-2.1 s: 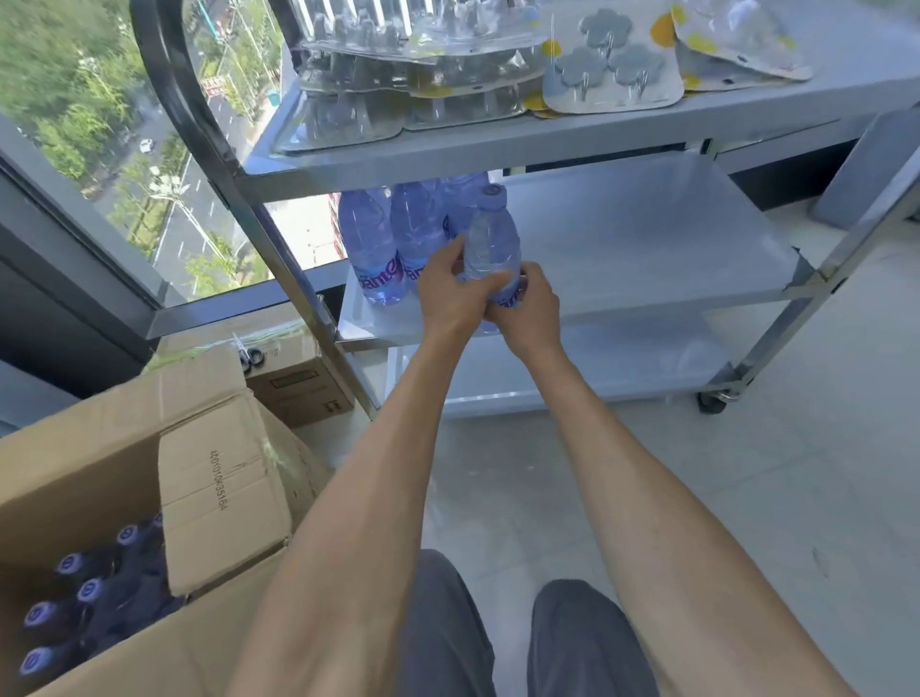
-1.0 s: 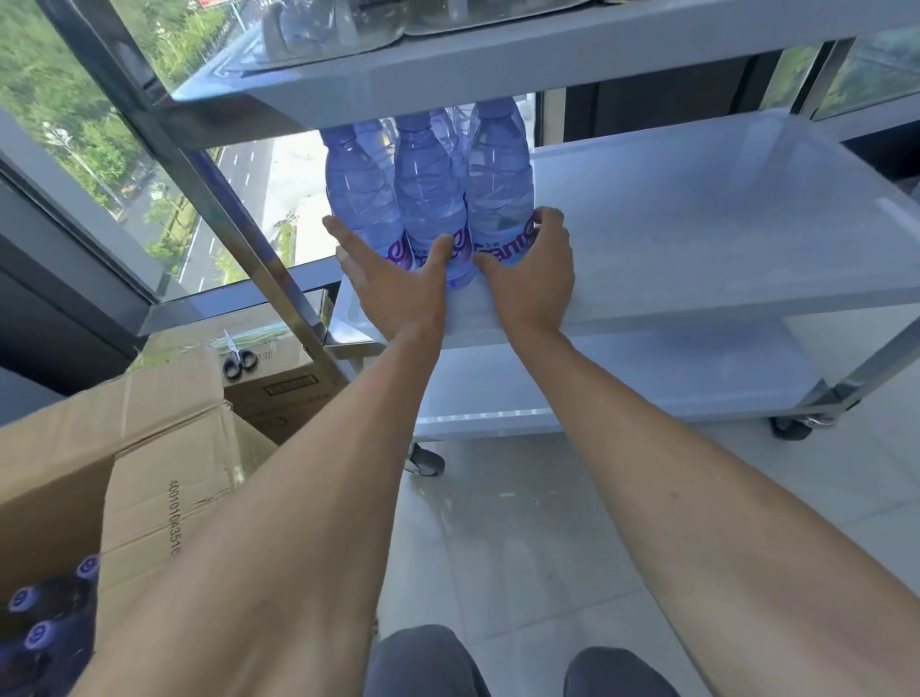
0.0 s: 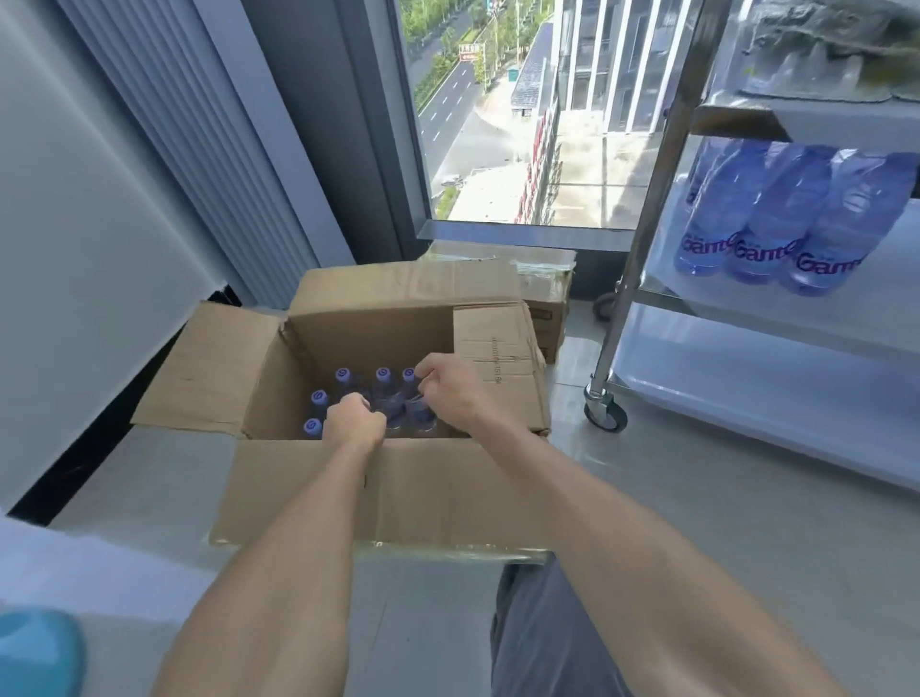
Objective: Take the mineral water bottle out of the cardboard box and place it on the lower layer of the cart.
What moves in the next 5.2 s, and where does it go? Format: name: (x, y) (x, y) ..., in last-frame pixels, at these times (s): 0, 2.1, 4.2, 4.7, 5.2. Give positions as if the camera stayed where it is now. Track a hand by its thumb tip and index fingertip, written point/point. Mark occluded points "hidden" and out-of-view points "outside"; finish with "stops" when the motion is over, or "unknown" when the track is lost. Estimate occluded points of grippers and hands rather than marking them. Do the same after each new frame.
clear water bottle with blue cap: hidden (453, 395) hidden hidden (889, 692)
clear water bottle with blue cap: hidden (504, 380) hidden hidden outside
left hand: (369, 420)/(367, 410) (456, 380)/(437, 389) unknown
right hand: (434, 383)/(418, 379) (501, 374)/(505, 377) unknown

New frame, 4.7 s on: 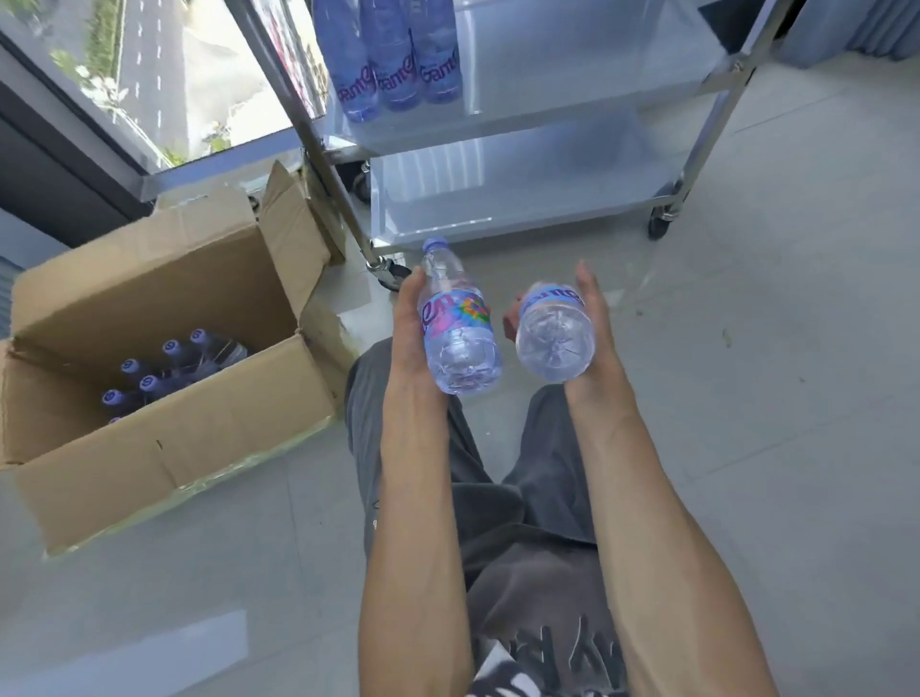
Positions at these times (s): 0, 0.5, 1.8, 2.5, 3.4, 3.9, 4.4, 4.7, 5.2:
clear water bottle with blue cap: hidden (474, 318) (458, 309) (445, 229) (341, 53) (332, 59) (344, 58) stops
clear water bottle with blue cap: hidden (574, 312) (576, 298) (544, 249) (434, 41) (387, 39) (389, 39) (393, 51) (391, 51)

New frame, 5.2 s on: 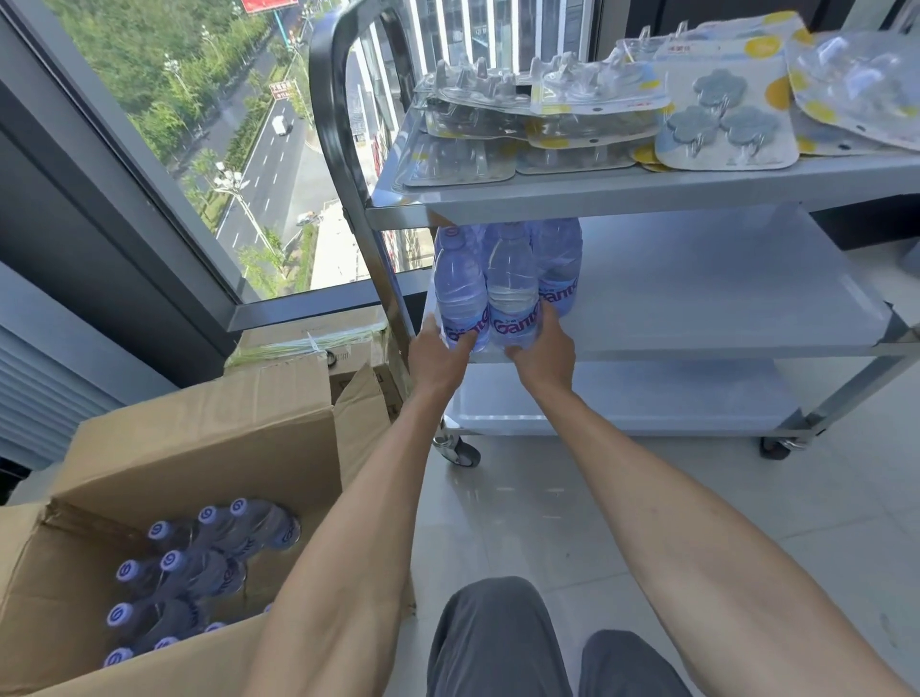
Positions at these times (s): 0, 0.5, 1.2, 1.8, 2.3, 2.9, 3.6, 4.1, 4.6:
clear water bottle with blue cap: hidden hidden hidden (229, 631) (238, 632) (251, 565) (21, 584) (149, 671) outside
clear water bottle with blue cap: hidden hidden hidden (276, 614) (281, 617) (288, 599) (172, 482) (351, 605) (569, 652)
left hand: (474, 331)/(444, 315) (370, 350)/(379, 347) (109, 593)/(103, 591) (201, 564)/(182, 580) (246, 630)/(222, 618) (252, 563)/(244, 561) outside (75, 651)/(135, 599) (294, 650)/(396, 602)
right hand: (510, 345)/(535, 302) (492, 443)/(494, 410) (223, 522)/(241, 494) (250, 539)/(263, 522) (250, 641)/(282, 600) (273, 601)/(273, 587) (201, 436)/(195, 437) (408, 509)/(355, 546) (655, 604)/(591, 602)

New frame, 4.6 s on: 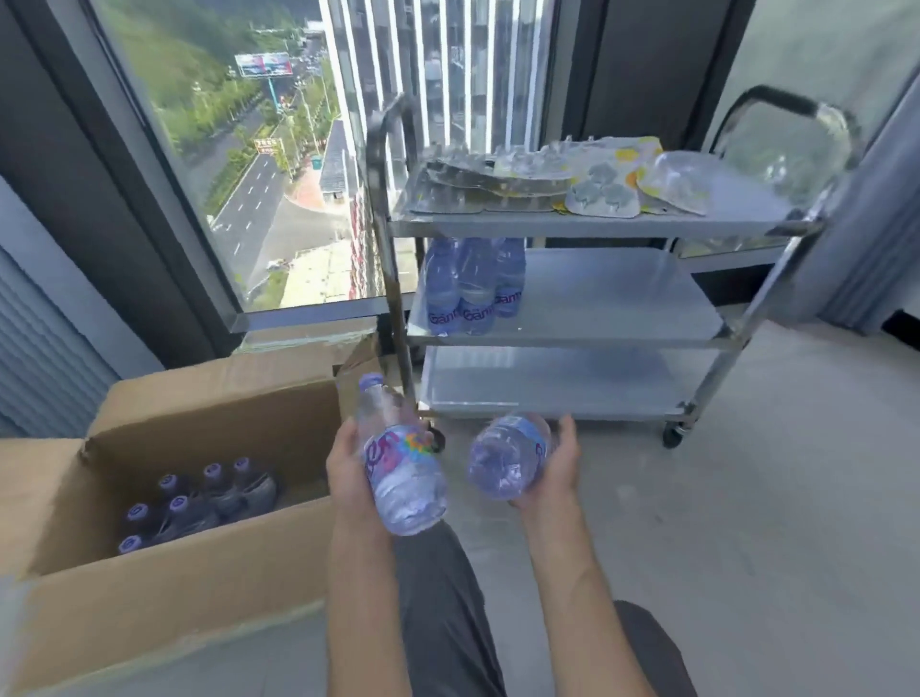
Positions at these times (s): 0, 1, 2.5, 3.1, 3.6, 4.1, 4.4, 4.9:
clear water bottle with blue cap: (398, 457) (533, 460) (494, 503) (470, 512) (490, 494) (503, 489) (517, 472) (548, 373)
clear water bottle with blue cap: (509, 454) (618, 467) (585, 493) (580, 501) (557, 499) (557, 482) (570, 479) (605, 389)
left hand: (368, 411)/(414, 415) (510, 418)/(549, 439) (483, 469)/(524, 494) (464, 474)/(489, 493) (504, 481)/(480, 471) (521, 476)/(492, 463) (529, 467)/(506, 451) (557, 359)/(545, 351)
right hand: (554, 419)/(521, 421) (623, 411)/(583, 434) (592, 449)/(558, 471) (576, 456)/(553, 483) (550, 484)/(549, 458) (558, 474)/(562, 446) (570, 465)/(568, 439) (588, 365)/(610, 359)

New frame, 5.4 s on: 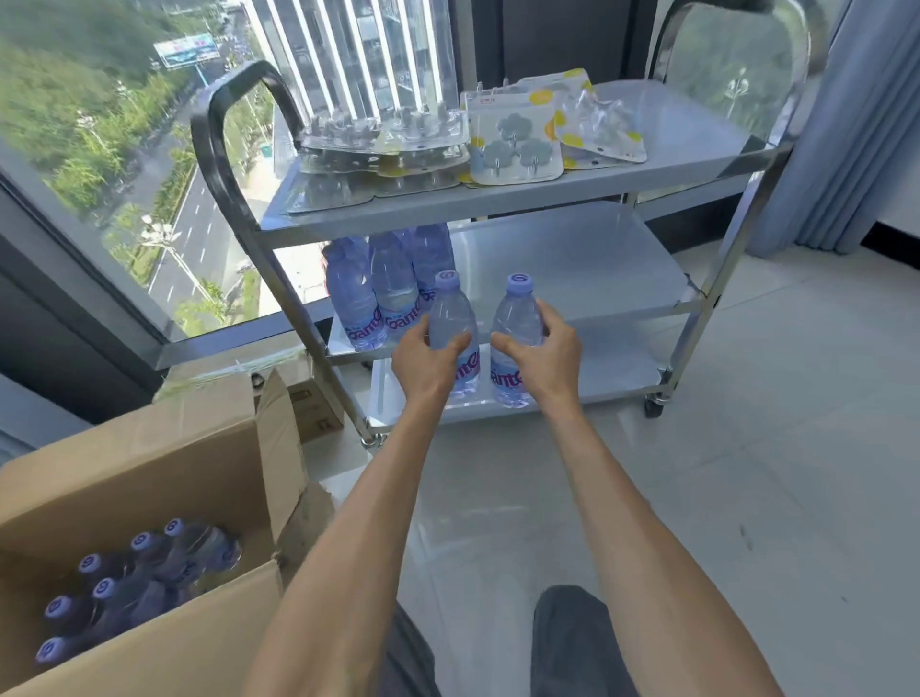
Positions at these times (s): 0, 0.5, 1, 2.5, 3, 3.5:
clear water bottle with blue cap: (453, 333) (446, 269) (438, 268) (435, 279) stops
clear water bottle with blue cap: (516, 339) (514, 270) (480, 274) (477, 271) stops
left hand: (469, 331)/(450, 319) (459, 277)/(427, 267) (451, 280)/(420, 282) (443, 317)/(429, 325) (390, 348)/(385, 352) (233, 438)/(226, 434)
right hand: (492, 337)/(513, 316) (495, 276)/(514, 263) (465, 291)/(488, 267) (466, 312)/(487, 295) (486, 358)/(512, 328) (314, 410)/(312, 388)

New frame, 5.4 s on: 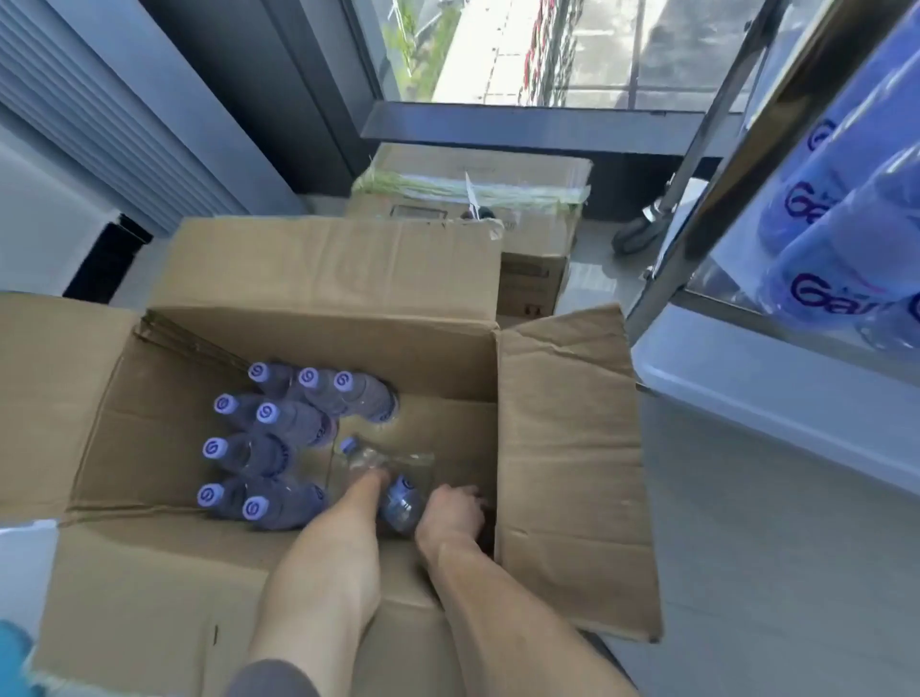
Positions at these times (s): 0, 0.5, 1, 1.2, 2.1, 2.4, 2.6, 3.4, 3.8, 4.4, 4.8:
clear water bottle with blue cap: (385, 486) (377, 466) (133, 463) outside outside outside hidden outside outside hidden outside
clear water bottle with blue cap: hidden (433, 484) (350, 484) outside hidden hidden hidden hidden hidden hidden hidden
left hand: (380, 463)/(383, 467) (389, 449)/(366, 462) (74, 488)/(186, 430) unknown
right hand: (445, 503)/(452, 490) (436, 484)/(441, 473) (399, 448)/(404, 427) outside unknown

